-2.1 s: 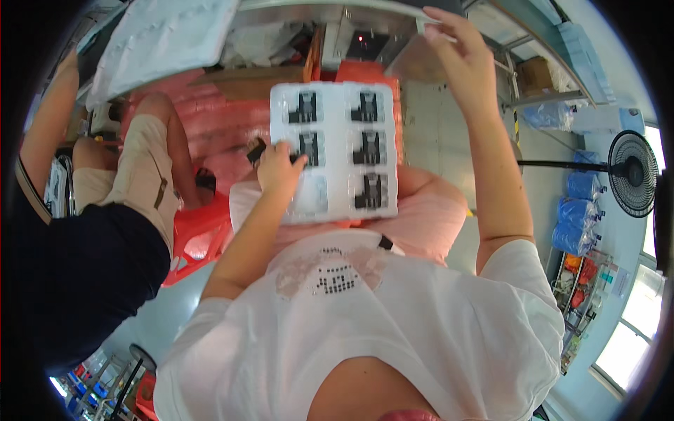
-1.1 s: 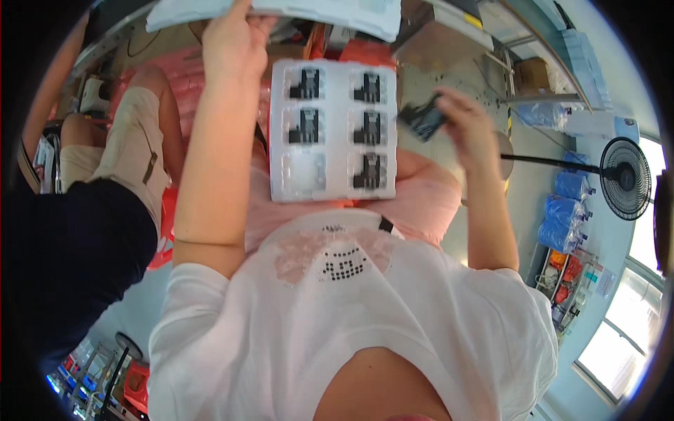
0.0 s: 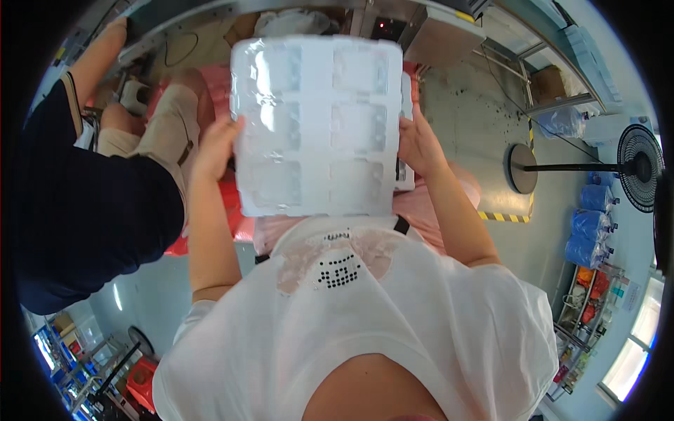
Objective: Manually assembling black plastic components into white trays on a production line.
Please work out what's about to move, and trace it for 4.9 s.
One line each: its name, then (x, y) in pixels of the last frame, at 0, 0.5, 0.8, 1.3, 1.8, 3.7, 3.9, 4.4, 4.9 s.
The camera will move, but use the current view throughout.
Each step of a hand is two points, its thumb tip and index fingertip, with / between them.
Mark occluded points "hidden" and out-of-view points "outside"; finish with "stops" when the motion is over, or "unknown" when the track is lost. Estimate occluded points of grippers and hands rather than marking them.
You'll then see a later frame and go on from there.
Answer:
white plastic tray: (316, 126) (355, 130) stops
black L-shaped component: hidden hidden hidden outside outside (388, 88) stops
black L-shaped component: hidden outside outside outside hidden (336, 87) (333, 92) (332, 84) (332, 84)
black L-shaped component: hidden hidden outside outside outside hidden outside outside (462, 68)
left hand: (241, 117)/(250, 117) (302, 114)/(299, 119) (303, 115)/(298, 117) (317, 77)/(315, 58) outside (320, 102)/(308, 99) (325, 104)/(313, 101) (323, 62)/(309, 67) outside
right hand: (404, 111)/(385, 112) (403, 128)/(416, 123) (406, 126)/(412, 130) outside outside outside outside outside (476, 83)/(477, 74)

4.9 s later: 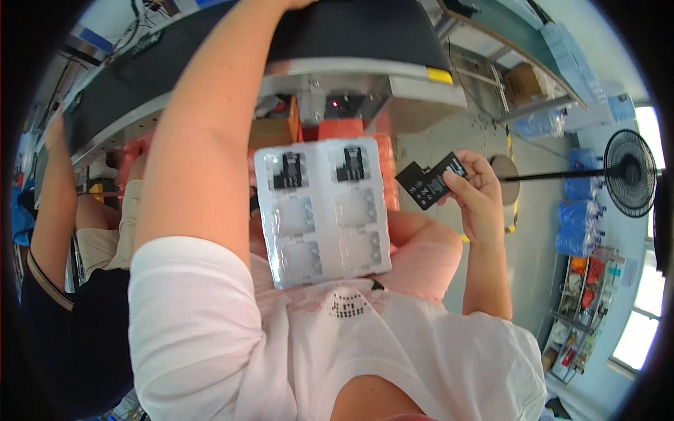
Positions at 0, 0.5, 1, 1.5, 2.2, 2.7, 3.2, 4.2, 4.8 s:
white plastic tray: hidden hidden hidden (72, 228) (72, 228) (72, 228) (72, 228) (72, 228) (277, 138)
black L-shaped component: (432, 181) (356, 209) (355, 201) (347, 205) (355, 207) stops
black L-shaped component: (252, 66) (286, 102) (287, 206) (291, 213) stops
black L-shaped component: (145, 43) hidden hidden hidden hidden hidden (466, 43) (405, 234) (358, 248)
black L-shaped component: (74, 102) (74, 102) (74, 102) (74, 102) (74, 102) (74, 102) hidden hidden (297, 245)
left hand: outside (272, 107)/(271, 108) (282, 217)/(279, 213) (284, 219)/(275, 216) (289, 226)/(281, 219) (283, 170)/(272, 148) outside (437, 40)/(428, 49) (288, 248)/(285, 248)
right hand: (449, 174)/(450, 155) (362, 198)/(354, 188) (365, 187)/(360, 181) (352, 211)/(345, 194) (370, 172)/(357, 154) outside/(414, 4) (489, 29)/(482, 27) (416, 221)/(411, 213) (364, 232)/(362, 217)

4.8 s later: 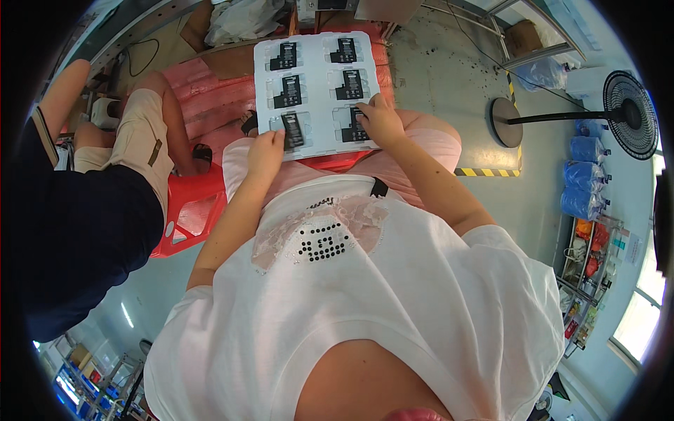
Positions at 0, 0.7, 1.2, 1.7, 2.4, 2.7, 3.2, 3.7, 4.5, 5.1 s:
white plastic tray: outside outside (351, 4) (307, 108) (316, 96) stops
black L-shaped component: hidden hidden outside outside outside outside (347, 55) stops
black L-shaped component: hidden hidden outside outside outside outside (278, 6) (280, 65) (283, 59) (283, 59)
left hand: (282, 134)/(280, 136) (291, 139)/(257, 116) (284, 96)/(260, 83) (243, 99)/(246, 97) outside outside outside (268, 66)/(257, 64) (275, 21)/(266, 17) outside
right hand: (360, 118)/(359, 104) (496, 5)/(483, 11) (398, 96)/(392, 77) (427, 131)/(414, 125) outside outside (352, 55)/(352, 57) (346, 72)/(342, 58) outside outside

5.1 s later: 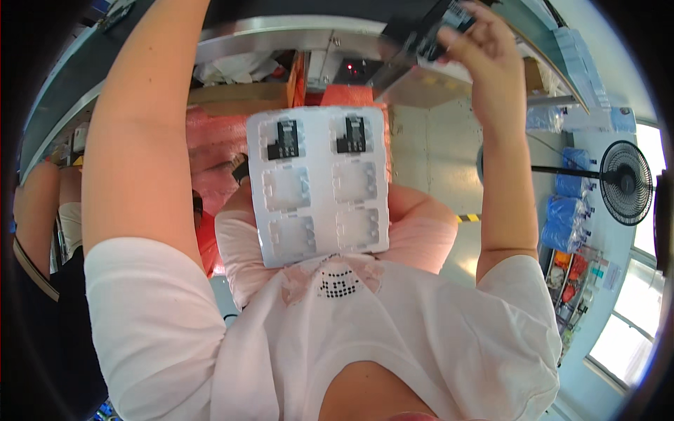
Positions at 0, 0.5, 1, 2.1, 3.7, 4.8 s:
black L-shaped component: (434, 29) (353, 179) (354, 179) (355, 177) (355, 178) (351, 170)
black L-shaped component: hidden hidden (267, 171) (287, 178) (289, 186) (289, 186)
black L-shaped component: (118, 15) hidden hidden hidden (365, 226) (359, 225)
left hand: outside outside (252, 173)/(255, 169) (285, 191)/(269, 172) outside (290, 197)/(264, 179)
right hand: (442, 35)/(446, 9) (363, 175)/(357, 158) (350, 202)/(348, 188) (361, 204)/(348, 193) (370, 221)/(366, 204) (347, 170)/(365, 165)

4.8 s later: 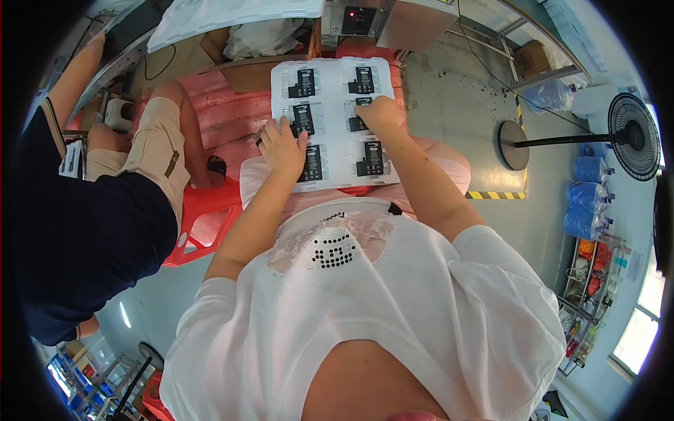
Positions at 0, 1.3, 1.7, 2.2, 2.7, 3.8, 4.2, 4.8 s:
white plastic tray: (232, 13) (394, 1) (408, 7) (378, 37) (313, 141) (334, 126) (334, 114) (333, 120)
black L-shaped component: hidden hidden hidden outside outside outside (257, 8) (294, 75)
left hand: (304, 136)/(281, 118) (304, 128)/(288, 117) (309, 114)/(296, 115) (303, 84)/(307, 79) (249, 109)/(253, 111) (280, 127)/(273, 119) (288, 114)/(273, 102) (291, 116)/(277, 103)
right hand: (358, 113)/(374, 112) (474, 10)/(459, 19) (479, 34)/(471, 36) (409, 140)/(410, 107) (396, 135)/(378, 139) outside outside (314, 74)/(306, 59)

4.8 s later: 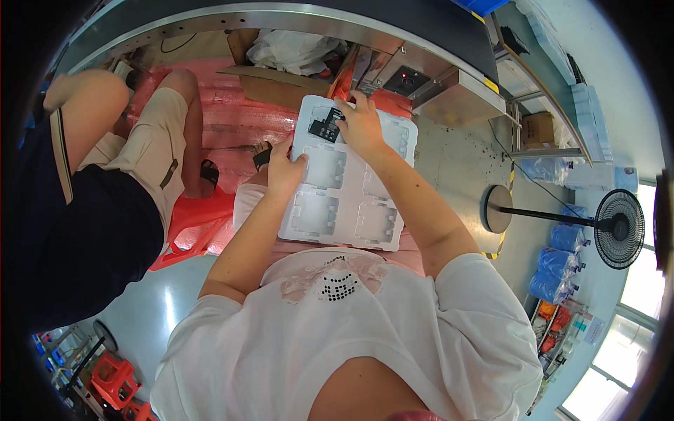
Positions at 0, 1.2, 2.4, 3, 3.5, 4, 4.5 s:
black L-shaped component: hidden (456, 23) (390, 136) stops
black L-shaped component: hidden hidden hidden hidden hidden outside (454, 3)
left hand: (306, 156)/(294, 136) (317, 141)/(318, 125) (297, 154)/(286, 150) (299, 152)/(291, 151) (297, 164)/(285, 162) (293, 181)/(281, 182) (295, 197)/(279, 197)
right hand: (342, 119)/(338, 101) (474, 27)/(473, 24) (394, 175)/(411, 163) (400, 179)/(406, 176) (399, 184)/(409, 184) (445, 86)/(438, 101) (458, 18)/(467, 15)

